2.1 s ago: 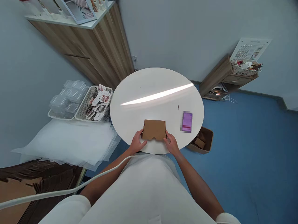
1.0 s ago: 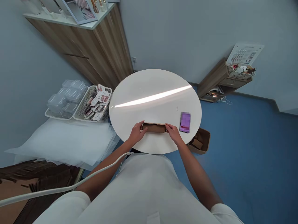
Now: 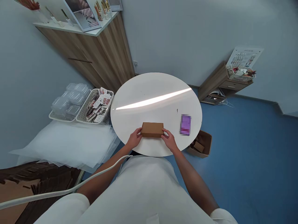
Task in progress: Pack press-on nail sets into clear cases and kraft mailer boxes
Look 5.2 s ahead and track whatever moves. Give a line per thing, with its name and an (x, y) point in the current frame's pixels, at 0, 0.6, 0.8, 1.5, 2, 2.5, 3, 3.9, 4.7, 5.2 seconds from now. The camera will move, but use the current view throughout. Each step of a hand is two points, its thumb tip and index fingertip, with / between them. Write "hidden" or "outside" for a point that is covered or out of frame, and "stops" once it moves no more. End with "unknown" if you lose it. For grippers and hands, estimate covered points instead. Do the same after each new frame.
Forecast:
brown kraft mailer box: (152, 129) (149, 137) (149, 137) (149, 139) (179, 148) (236, 153) (216, 142) hidden hidden hidden
left hand: (141, 136)/(143, 128) (143, 142)/(139, 133) (144, 142)/(140, 132) (142, 136)/(143, 132) (173, 144)/(170, 135) (227, 157)/(223, 144) (181, 144)/(178, 139) (114, 154)/(114, 147) (79, 130)/(82, 128) (83, 115)/(85, 113)
right hand: (162, 136)/(162, 130) (156, 141)/(161, 134) (155, 142)/(159, 135) (157, 142)/(161, 135) (185, 152)/(187, 149) (229, 164)/(242, 164) (200, 152)/(200, 147) (129, 139)/(129, 139) (92, 129)/(93, 128) (89, 112)/(87, 110)

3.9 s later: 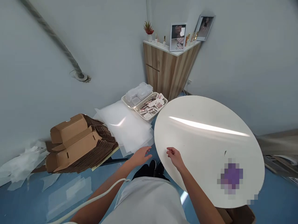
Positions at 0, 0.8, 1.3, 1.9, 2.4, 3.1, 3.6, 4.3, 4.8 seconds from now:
white card of purple press-on nails: hidden hidden (141, 106) (141, 106) (139, 108) (153, 137) (179, 160) (189, 160) (189, 157)
left hand: (152, 155)/(152, 147) (136, 118)/(136, 117) (140, 107)/(141, 107) (141, 107)/(139, 107) (138, 109)/(137, 109) (148, 138)/(149, 136) (178, 155)/(179, 152) (186, 155)/(186, 152) (185, 155)/(182, 154)
right hand: (167, 151)/(166, 149) (143, 123)/(143, 121) (144, 107)/(143, 104) (143, 107)/(142, 107) (143, 112)/(142, 109) (160, 142)/(164, 138) (185, 160)/(184, 158) (194, 165)/(195, 155) (193, 166)/(196, 156)

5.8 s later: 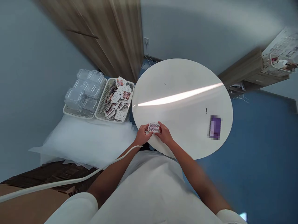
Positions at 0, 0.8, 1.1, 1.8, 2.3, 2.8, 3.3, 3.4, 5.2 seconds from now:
white card of purple press-on nails: (154, 128) (145, 125) (144, 122) (144, 122) (144, 119) stops
left hand: (152, 133)/(151, 124) (143, 131)/(141, 122) (141, 128)/(139, 119) (142, 129)/(139, 120) (142, 133)/(141, 126) (143, 151)/(141, 145) (117, 167)/(115, 157) (111, 172)/(110, 160) (69, 124)/(69, 120)
right hand: (156, 133)/(157, 121) (145, 132)/(152, 122) (144, 129)/(151, 119) (144, 129)/(150, 119) (151, 131)/(157, 122) (152, 143)/(151, 137) (124, 143)/(125, 139) (119, 140)/(119, 136) unknown

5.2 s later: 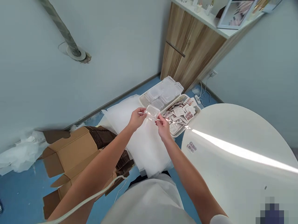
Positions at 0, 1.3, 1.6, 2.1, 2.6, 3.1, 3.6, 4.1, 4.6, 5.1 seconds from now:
small clear hinged plastic case: (152, 113) (234, 217) (237, 214) (240, 213) (245, 218) outside (256, 222) (254, 219) (252, 218) (250, 215)
left hand: (148, 115)/(147, 111) outside/(227, 202) outside/(236, 197) outside/(239, 198) outside/(246, 207) outside/(255, 215) outside/(255, 213) outside/(250, 205) outside/(250, 204) outside/(247, 201)

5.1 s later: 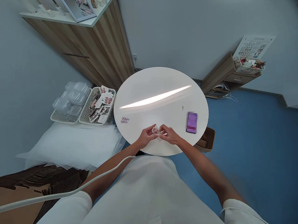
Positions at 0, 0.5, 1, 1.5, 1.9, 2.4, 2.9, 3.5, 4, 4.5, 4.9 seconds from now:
white card of purple press-on nails: (125, 121) (125, 121) (125, 121) (125, 121) (125, 121) (125, 121) (125, 121) (125, 121) (125, 122) (126, 122) (130, 126)
left hand: (157, 136)/(157, 125) (155, 135)/(155, 132) (156, 139)/(155, 137) (155, 137)/(154, 131) (154, 139)/(155, 133) (154, 138)/(154, 132) (153, 136)/(152, 130) (121, 126)/(122, 117) (122, 125)/(124, 117) (122, 127)/(125, 118) (126, 130)/(128, 122)
right hand: (161, 136)/(161, 133) (164, 130)/(162, 127) (167, 125)/(163, 126) (163, 137)/(164, 130) (162, 139)/(162, 131) (163, 139)/(163, 132) (163, 136)/(164, 130) (134, 130)/(135, 122) (128, 126)/(130, 118) (130, 127)/(130, 119) (134, 130)/(133, 121)

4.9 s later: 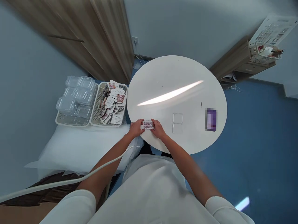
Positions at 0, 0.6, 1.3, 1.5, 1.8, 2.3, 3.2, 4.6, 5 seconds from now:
white card of purple press-on nails: (148, 125) (172, 129) (178, 129) (178, 129) (178, 129) (177, 133) (176, 148) (175, 140) (154, 131)
small clear hinged plastic case: (177, 125) (177, 125) (177, 125) (177, 125) (177, 126) (177, 131) (176, 144) (174, 139) (153, 131)
left hand: (144, 130)/(144, 121) (168, 134)/(168, 124) (173, 134)/(174, 124) (173, 134)/(174, 124) (173, 135)/(173, 123) (175, 134)/(173, 127) (170, 147)/(169, 137) (172, 145)/(168, 140) (150, 136)/(148, 130)
right hand: (152, 130)/(151, 120) (175, 134)/(174, 123) (181, 134)/(180, 124) (180, 134)/(179, 125) (181, 134)/(181, 124) (182, 137)/(180, 128) (185, 142)/(181, 135) (181, 144)/(179, 137) (158, 135)/(159, 129)

